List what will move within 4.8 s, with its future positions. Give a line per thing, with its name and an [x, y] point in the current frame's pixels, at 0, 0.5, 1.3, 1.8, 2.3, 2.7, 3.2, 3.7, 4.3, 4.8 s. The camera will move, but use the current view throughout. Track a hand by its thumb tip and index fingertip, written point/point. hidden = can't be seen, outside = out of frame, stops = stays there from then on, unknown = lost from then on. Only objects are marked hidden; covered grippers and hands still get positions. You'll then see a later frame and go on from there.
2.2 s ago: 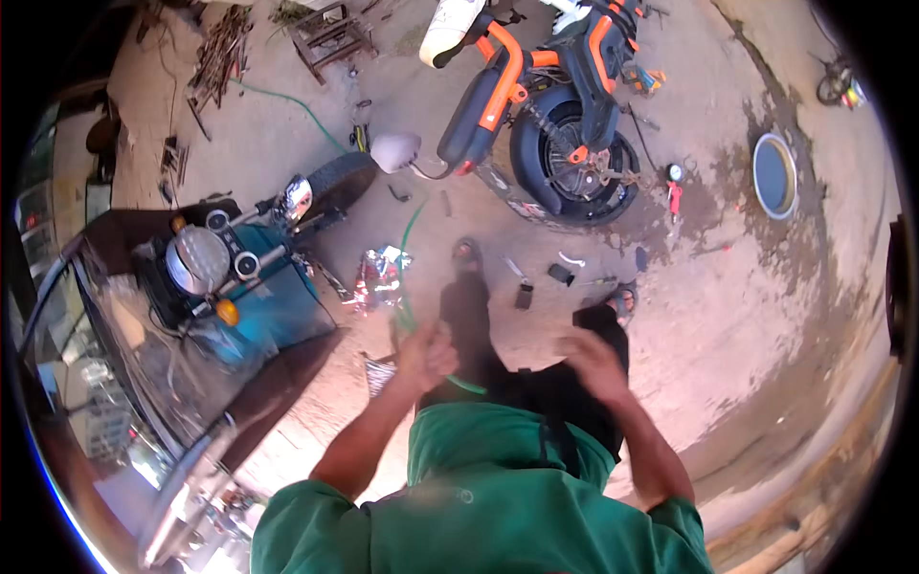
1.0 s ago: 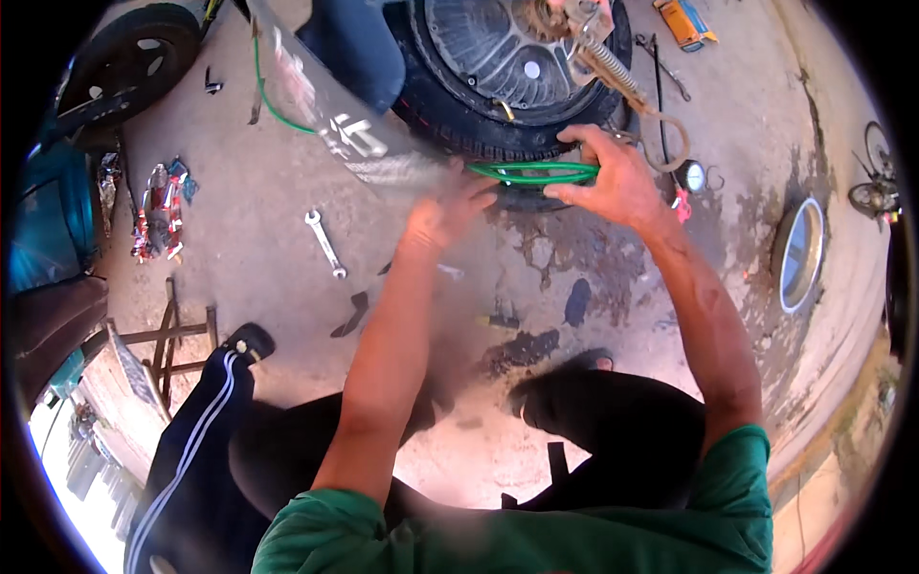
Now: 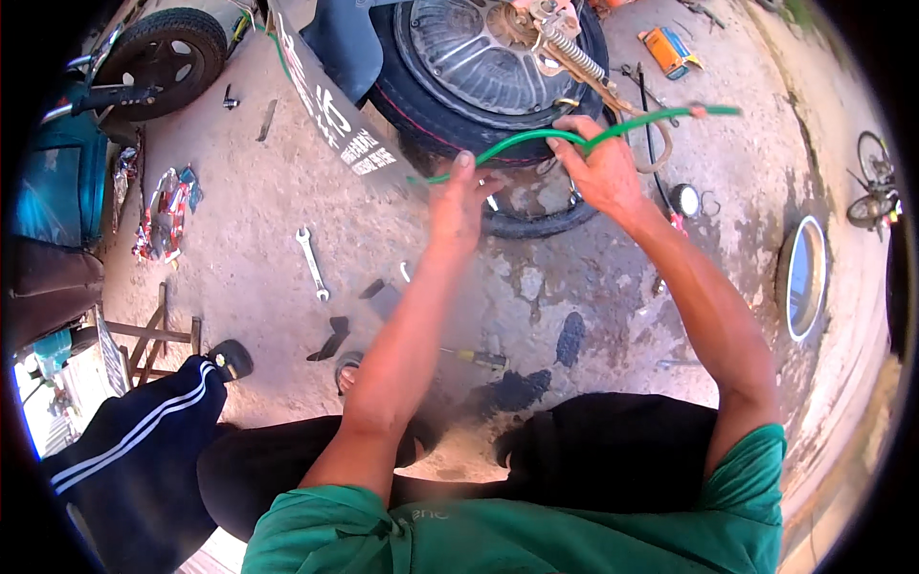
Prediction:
green air hose: [531, 135] [514, 136] [511, 142] [515, 201] [535, 231] [523, 188] [526, 196] [534, 205] [534, 204] [545, 205]
left hand: [462, 158]/[469, 147] [387, 173]/[414, 157] [413, 86]/[434, 65] [434, 143]/[459, 125] [424, 97]/[448, 71] [460, 188]/[460, 175] [433, 107]/[414, 90] [434, 110]/[414, 104] [364, 79]/[415, 55] [413, 127]/[439, 95]
right hand: [553, 146]/[564, 120] [541, 150]/[556, 130] [534, 154]/[553, 130] [526, 217]/[528, 215] [536, 252]/[542, 245] [523, 207]/[532, 218] [528, 221]/[542, 224] [544, 240]/[555, 236] [554, 239]/[559, 232] [562, 234]/[570, 227]

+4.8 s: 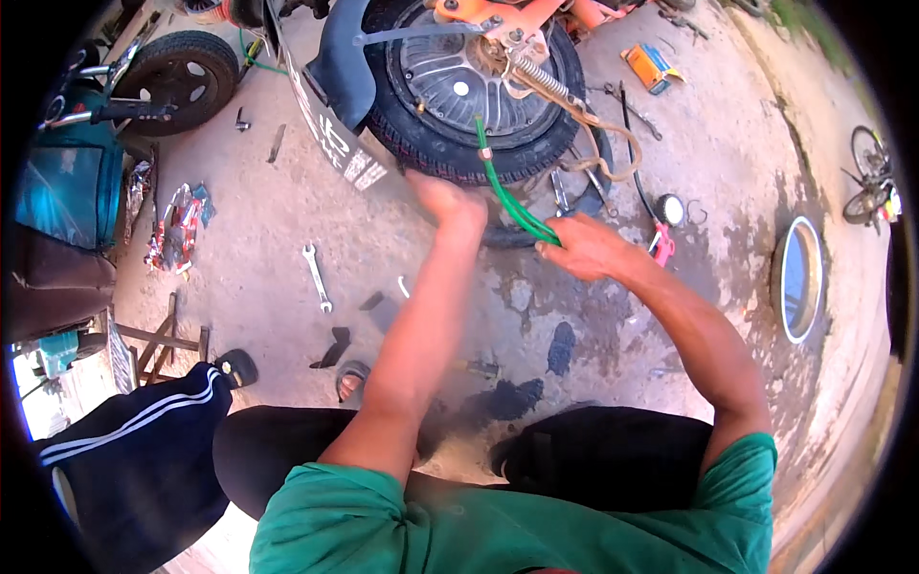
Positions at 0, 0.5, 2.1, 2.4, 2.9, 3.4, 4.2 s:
green air hose: [528, 222] [505, 217] [454, 223] [485, 223] [497, 222] [482, 199] [497, 216]
gray mud flap with white lettering: [333, 141] [339, 136] [302, 95] [314, 89] [314, 150] stops
left hand: [407, 154]/[431, 124] [407, 152]/[419, 145] [443, 112]/[450, 110] [455, 124]/[462, 124] [477, 135]/[483, 131] [483, 135]/[485, 132] [482, 137]/[492, 131]
right hand: [544, 248]/[553, 243] [519, 235]/[547, 229] [477, 160]/[493, 164] [493, 164]/[511, 170] [504, 161]/[523, 165] [500, 152]/[514, 156] [514, 160]/[527, 163]

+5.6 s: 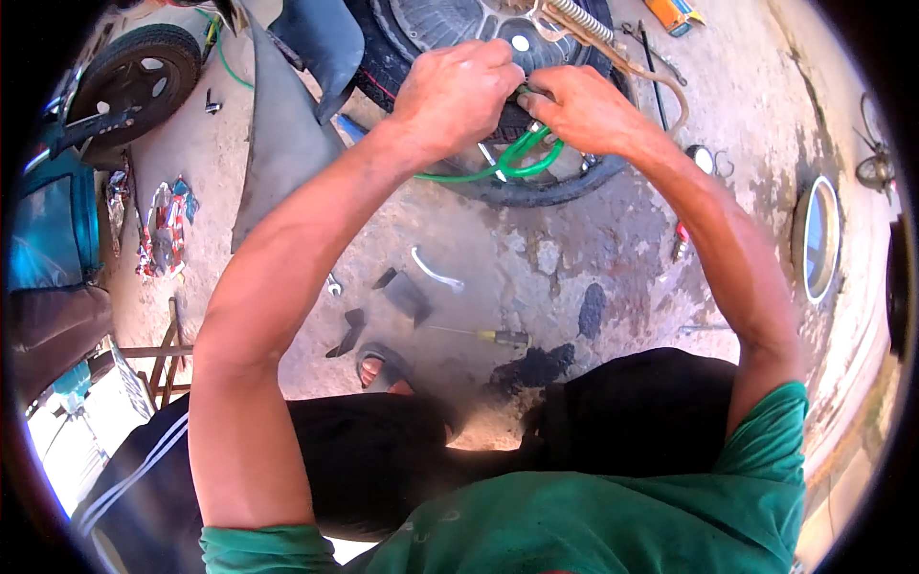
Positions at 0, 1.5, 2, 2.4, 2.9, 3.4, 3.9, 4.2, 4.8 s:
green air hose: [505, 168] [506, 172] [575, 199] [603, 253] [643, 237] [640, 201] [648, 213] [641, 214] [553, 220]
left hand: [499, 85]/[509, 81] [507, 92]/[517, 79] [503, 91]/[501, 88] [504, 92]/[505, 88] [511, 98]/[507, 94] [494, 100]/[494, 97] [502, 95]/[505, 88] [502, 97]/[505, 89] [496, 95]/[497, 97]
right hand: [525, 103]/[541, 104] [528, 110]/[546, 109] [599, 243]/[606, 238] [645, 227]/[641, 235] [537, 190]/[512, 187] [536, 119]/[515, 94] [539, 156]/[520, 148] [635, 209]/[619, 172] [598, 175]/[552, 164]

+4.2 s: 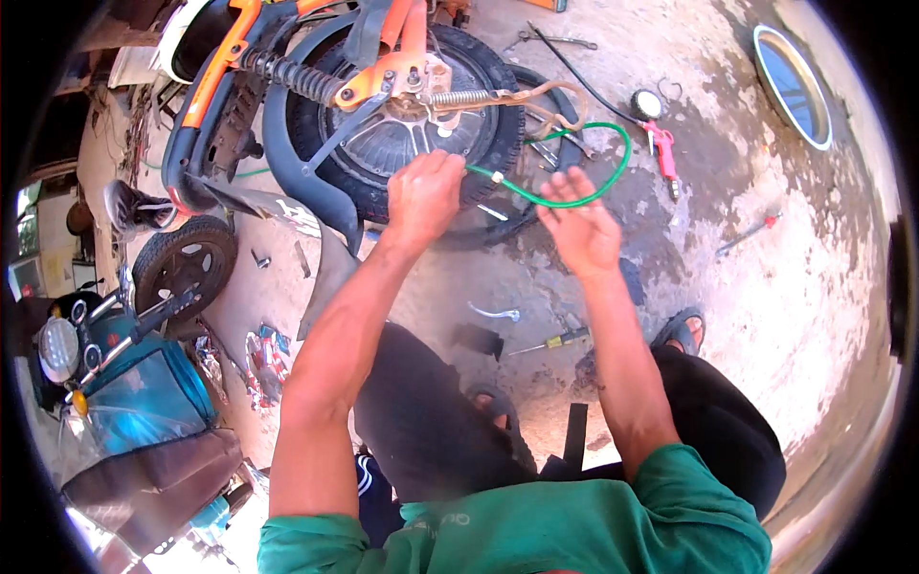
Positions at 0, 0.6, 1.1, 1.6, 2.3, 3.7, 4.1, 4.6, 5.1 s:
green air hose: [600, 192] [539, 236] [530, 190] [520, 190] [527, 192] [506, 182] [498, 176] [484, 159] [498, 172]
right hand: [593, 192]/[569, 171] [554, 184]/[521, 194] [506, 182]/[505, 212] [497, 186]/[504, 217] [502, 197]/[501, 217] [492, 203]/[498, 219] [481, 199]/[485, 213] [465, 174]/[476, 196] [480, 190]/[486, 206]

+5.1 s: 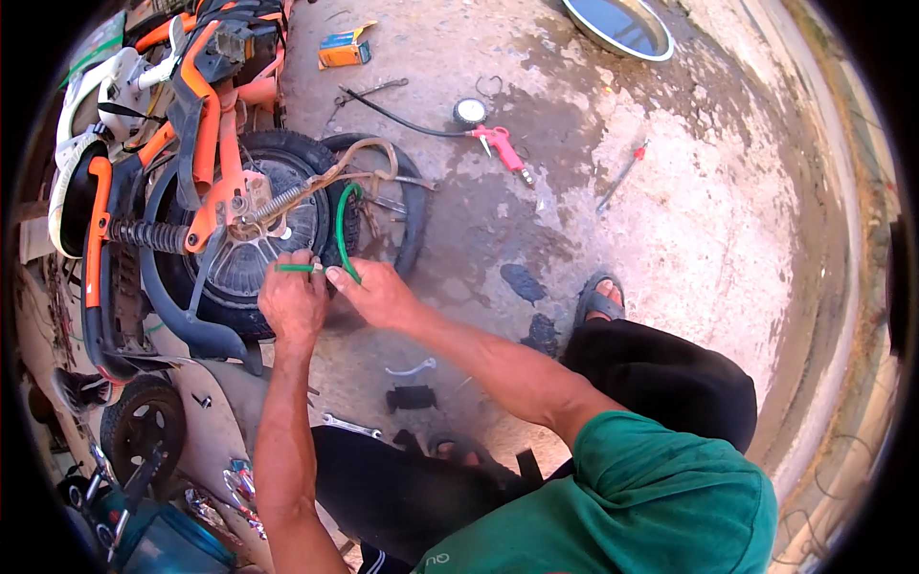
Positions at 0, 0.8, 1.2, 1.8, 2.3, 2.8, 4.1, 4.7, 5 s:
green air hose: [342, 250] [365, 272] [355, 273] [384, 259] [388, 273] [402, 271] [427, 254] [444, 267] [441, 267]
small metal valve core tool: hidden hidden hidden hidden [581, 55] hidden hidden [321, 252] [321, 248]
left hand: [313, 269]/[307, 261] [405, 271]/[427, 268] [386, 255]/[416, 279] [419, 268]/[443, 296] [430, 286]/[447, 316] [442, 289]/[454, 319] [456, 288]/[467, 319] [467, 286]/[474, 312] [463, 288]/[468, 315]
right hand: [330, 274]/[347, 283] [400, 338]/[394, 320] [436, 291]/[437, 306] [563, 70]/[562, 70] [581, 54]/[585, 52] [550, 88]/[542, 94] [497, 141]/[492, 141] [330, 255]/[329, 249] [329, 253]/[328, 244]

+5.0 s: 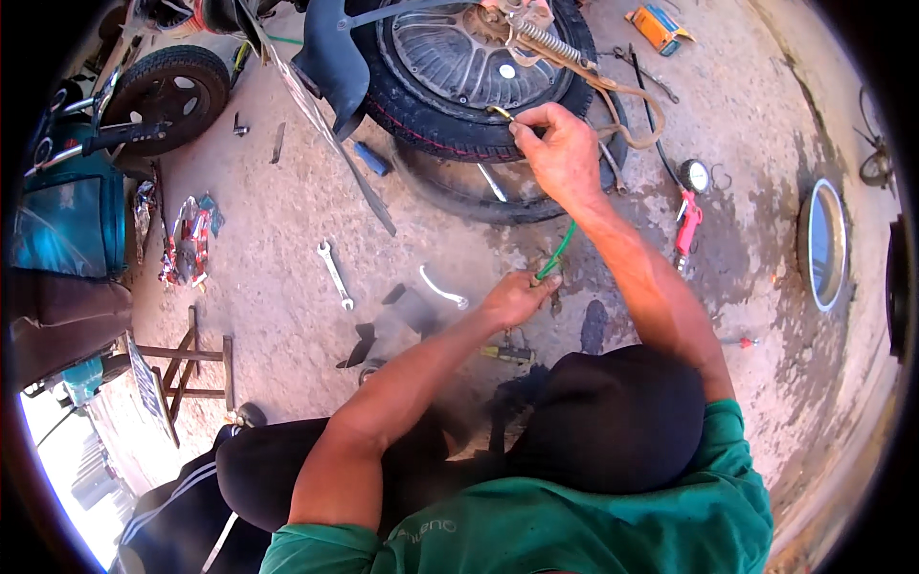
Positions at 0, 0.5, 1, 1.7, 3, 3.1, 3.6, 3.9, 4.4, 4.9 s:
green air hose: [561, 247] [562, 244] [573, 187] [543, 178] [560, 189] [562, 190] [552, 187] [560, 239] stops
small metal valve core tool: [513, 119] [503, 114] [533, 159] [576, 231] [581, 230] [583, 230] [580, 222] [527, 135] [521, 130] [518, 130]
left hand: [560, 282]/[535, 304] [557, 281]/[533, 305] [576, 235]/[569, 254] [556, 225]/[555, 227] [574, 247]/[566, 242] [576, 246]/[568, 243] [559, 233]/[552, 240] [550, 276]/[540, 276] [548, 281]/[538, 278] [544, 279]/[532, 279]
right hand: [515, 130]/[521, 124] [506, 122]/[514, 114] [597, 170]/[582, 183] [588, 240]/[584, 230] [585, 242]/[584, 221] [589, 243]/[589, 224] [583, 236]/[588, 211] [536, 156]/[536, 141] [523, 149]/[530, 142] [523, 146]/[532, 139]

